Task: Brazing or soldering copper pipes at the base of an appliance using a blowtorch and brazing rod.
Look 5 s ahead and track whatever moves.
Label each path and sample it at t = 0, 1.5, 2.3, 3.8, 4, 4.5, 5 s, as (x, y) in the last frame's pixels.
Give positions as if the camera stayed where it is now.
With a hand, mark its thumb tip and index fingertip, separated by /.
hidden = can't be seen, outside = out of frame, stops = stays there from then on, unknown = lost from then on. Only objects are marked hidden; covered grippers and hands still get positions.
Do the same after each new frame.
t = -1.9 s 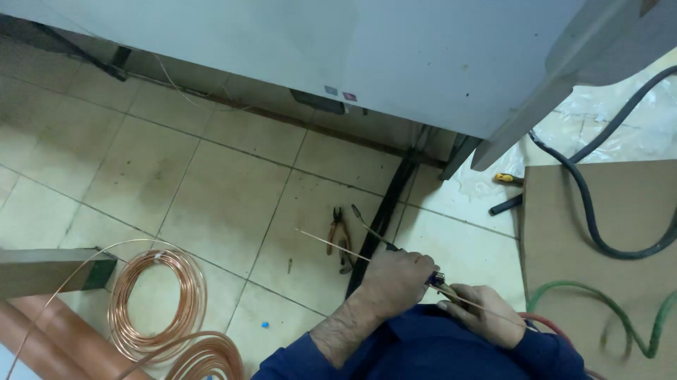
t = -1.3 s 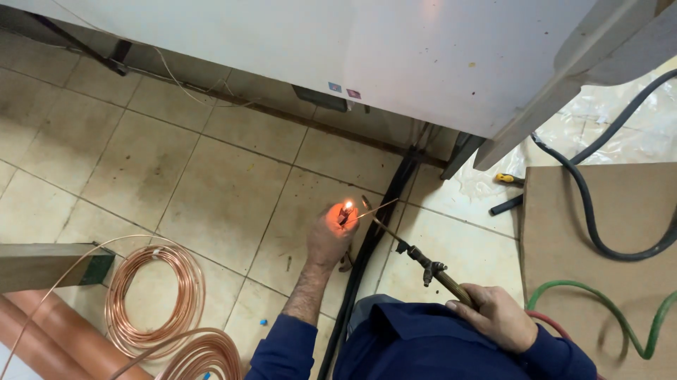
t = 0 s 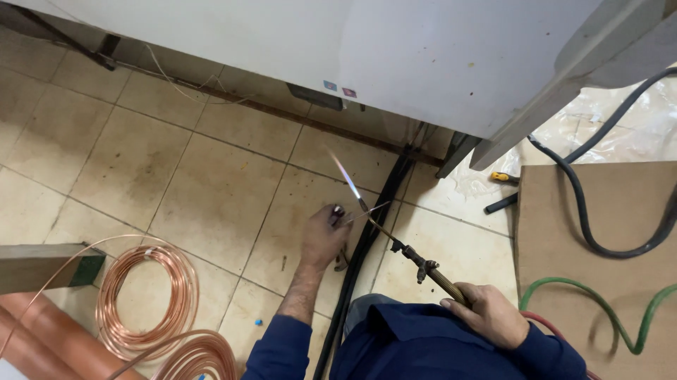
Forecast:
brass gas blowtorch: (421, 263) (443, 201) (451, 201) (466, 197) stops
thin copper brazing rod: (358, 216) (293, 249) (342, 198) (345, 174) stops
small purple lighter: (336, 215) (300, 231) (329, 198) (335, 176) stops
left hand: (350, 223)/(343, 214) (311, 233)/(312, 228) (337, 197)/(336, 200) (343, 174)/(345, 172) stops
right hand: (446, 304)/(449, 302) (446, 228)/(455, 236) (449, 227)/(460, 237) (458, 225)/(463, 235) (457, 225)/(462, 233) (457, 224)/(463, 228) (457, 223)/(464, 228)

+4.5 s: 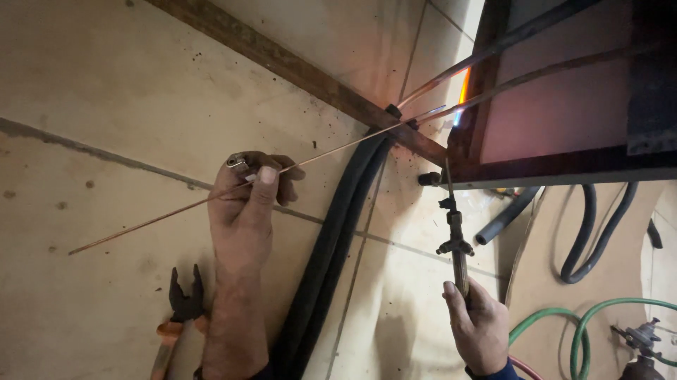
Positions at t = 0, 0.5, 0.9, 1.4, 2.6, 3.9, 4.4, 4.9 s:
brass gas blowtorch: (457, 239) (458, 237) (458, 236) (465, 233) stops

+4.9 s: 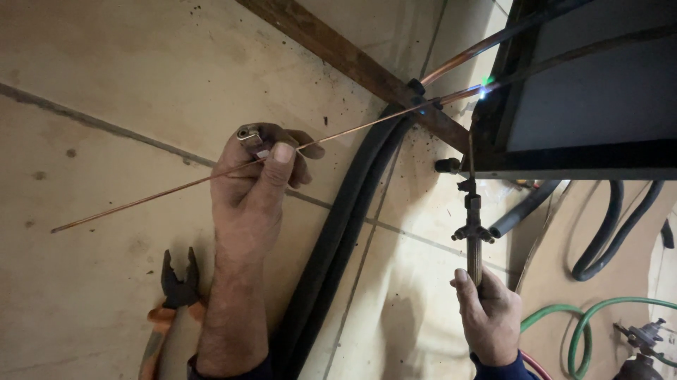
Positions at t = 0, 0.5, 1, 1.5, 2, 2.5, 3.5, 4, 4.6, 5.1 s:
brass gas blowtorch: (473, 224) (472, 221) (476, 221) (472, 223) (472, 221) (471, 221) (472, 224) (456, 233) stops
thin copper brazing rod: (268, 159) (267, 158) (267, 159) (268, 159) (264, 159) (267, 159) (273, 160) (291, 162) (287, 164) (283, 169)
small purple lighter: (253, 141) (255, 140) (256, 142) (257, 142) (254, 140) (255, 141) (261, 143) (252, 152) (256, 153) (253, 158)
left hand: (286, 152)/(284, 140) (288, 150)/(287, 138) (287, 152)/(288, 142) (289, 153)/(290, 146) (286, 149)/(286, 142) (289, 152)/(287, 143) (293, 154)/(291, 141) (285, 163)/(286, 160) (289, 163)/(289, 159) (286, 168)/(287, 164)
right hand: (458, 273)/(456, 280) (458, 271)/(456, 278) (459, 269)/(456, 284) (457, 271)/(456, 281) (457, 270)/(455, 283) (455, 269)/(453, 283) (461, 275)/(457, 284) (447, 283)/(445, 296) stops

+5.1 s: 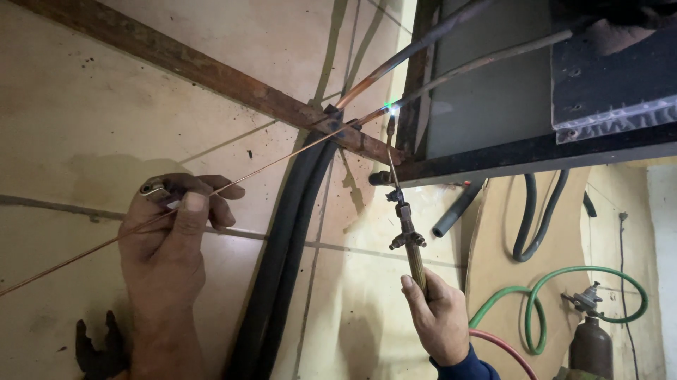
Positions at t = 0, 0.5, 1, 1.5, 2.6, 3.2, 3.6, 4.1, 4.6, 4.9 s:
thin copper brazing rod: (199, 199) (202, 196) (210, 190) stops
small purple lighter: (161, 194) (163, 190) (161, 186) (166, 186) stops

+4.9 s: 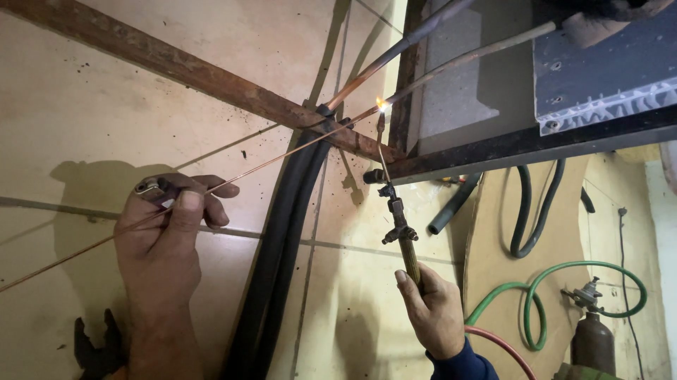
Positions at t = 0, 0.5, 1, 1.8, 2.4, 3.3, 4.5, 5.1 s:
thin copper brazing rod: (195, 197) (194, 197) (191, 195) (189, 199) (187, 203) stops

